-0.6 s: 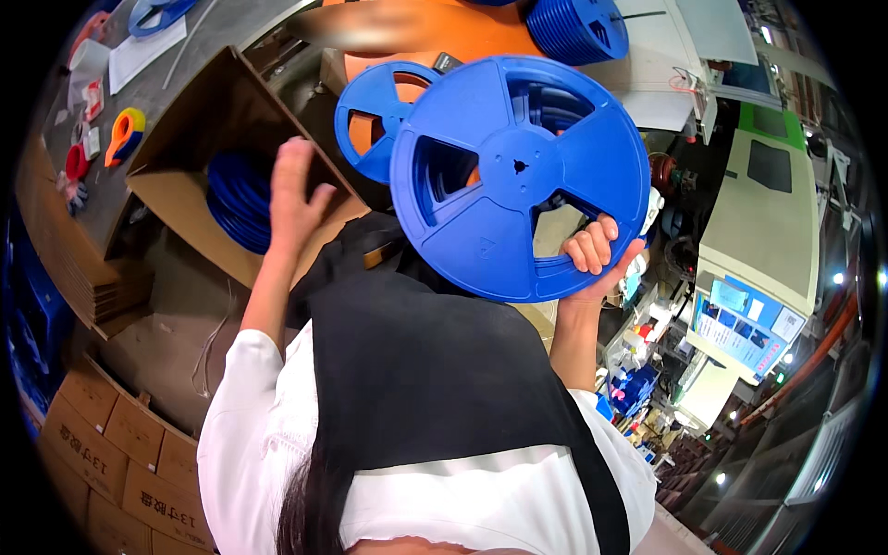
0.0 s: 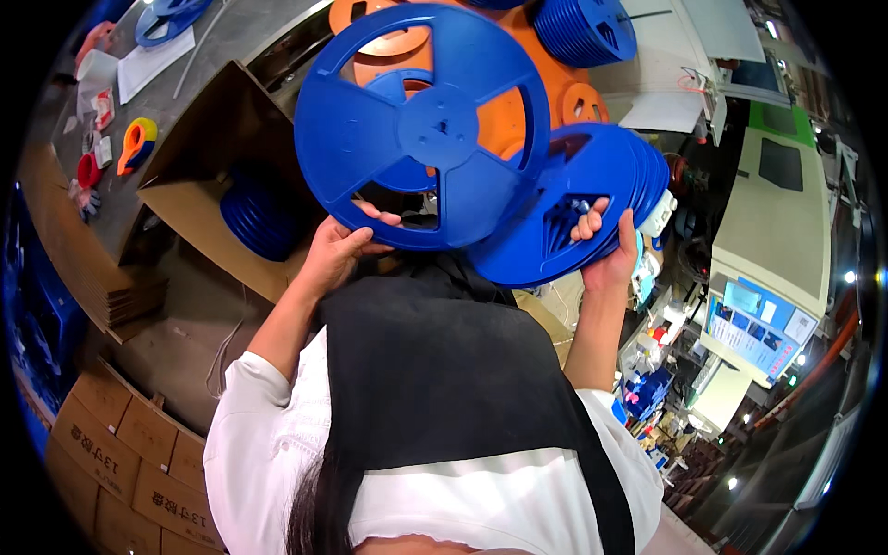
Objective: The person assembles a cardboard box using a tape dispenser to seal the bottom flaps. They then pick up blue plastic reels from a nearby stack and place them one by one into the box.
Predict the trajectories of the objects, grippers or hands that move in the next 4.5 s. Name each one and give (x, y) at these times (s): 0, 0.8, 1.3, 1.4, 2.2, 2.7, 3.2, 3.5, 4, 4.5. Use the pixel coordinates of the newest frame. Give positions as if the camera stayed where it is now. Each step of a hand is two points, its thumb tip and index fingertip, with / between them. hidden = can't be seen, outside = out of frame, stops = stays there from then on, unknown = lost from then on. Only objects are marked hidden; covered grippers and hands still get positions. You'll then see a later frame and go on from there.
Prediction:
stack of blue plastic reels: (569, 204) (555, 212) (575, 204) (576, 202) (552, 165) (592, 192) (582, 183) (575, 175) (558, 168) (538, 173)
blue plastic reel: (425, 125) (401, 129) (396, 118) (395, 121) (416, 126) stops
blue plastic reel: hidden hidden hidden hidden hidden (437, 118) (342, 126) (261, 147) (297, 131) (418, 124)
left hand: (372, 227)/(376, 211) (350, 221)/(352, 203) (363, 173)/(364, 162) (359, 174)/(360, 166) (434, 218)/(464, 207) (368, 219)/(369, 205) (314, 219)/(304, 201) (306, 208)/(292, 196) (366, 217)/(362, 197) (412, 246)/(427, 225)
right hand: (635, 212)/(602, 204) (634, 239)/(606, 232) (665, 278)/(638, 270) (669, 283)/(642, 276) (673, 240)/(643, 236) (659, 228)/(625, 211) (682, 269)/(654, 262) (687, 278)/(660, 279) (688, 262)/(661, 268) (686, 234)/(654, 233)

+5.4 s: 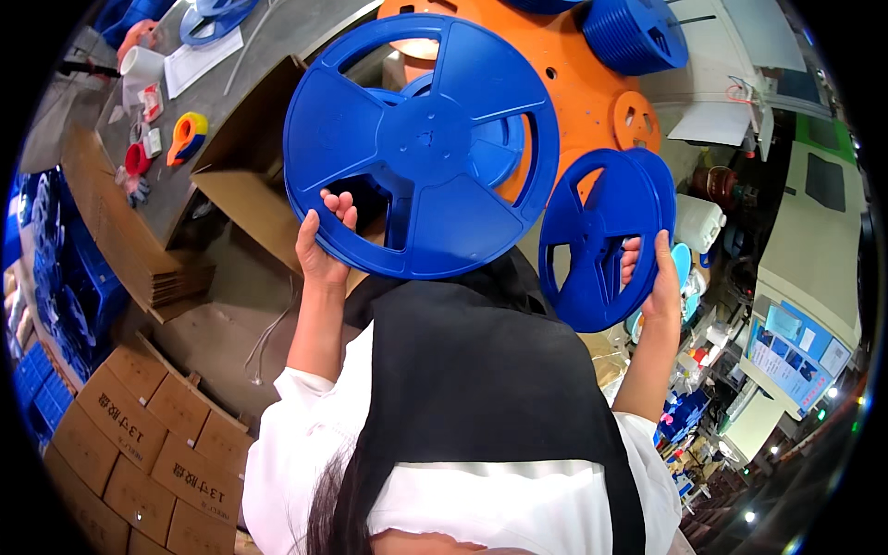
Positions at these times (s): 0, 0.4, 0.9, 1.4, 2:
stack of blue plastic reels: (606, 239) (615, 224) (620, 193) (595, 190) (550, 187)
blue plastic reel: (422, 142) (409, 144) (361, 183) (335, 173) (430, 135)
left hand: (315, 211)/(327, 192) (303, 217)/(314, 198) (304, 224)/(313, 205) (388, 234)/(382, 210) (429, 262)/(442, 248)
right hand: (665, 230)/(633, 245) (688, 242)/(656, 237) (707, 276)/(685, 258) (698, 265)/(677, 252) (706, 201)/(641, 181)

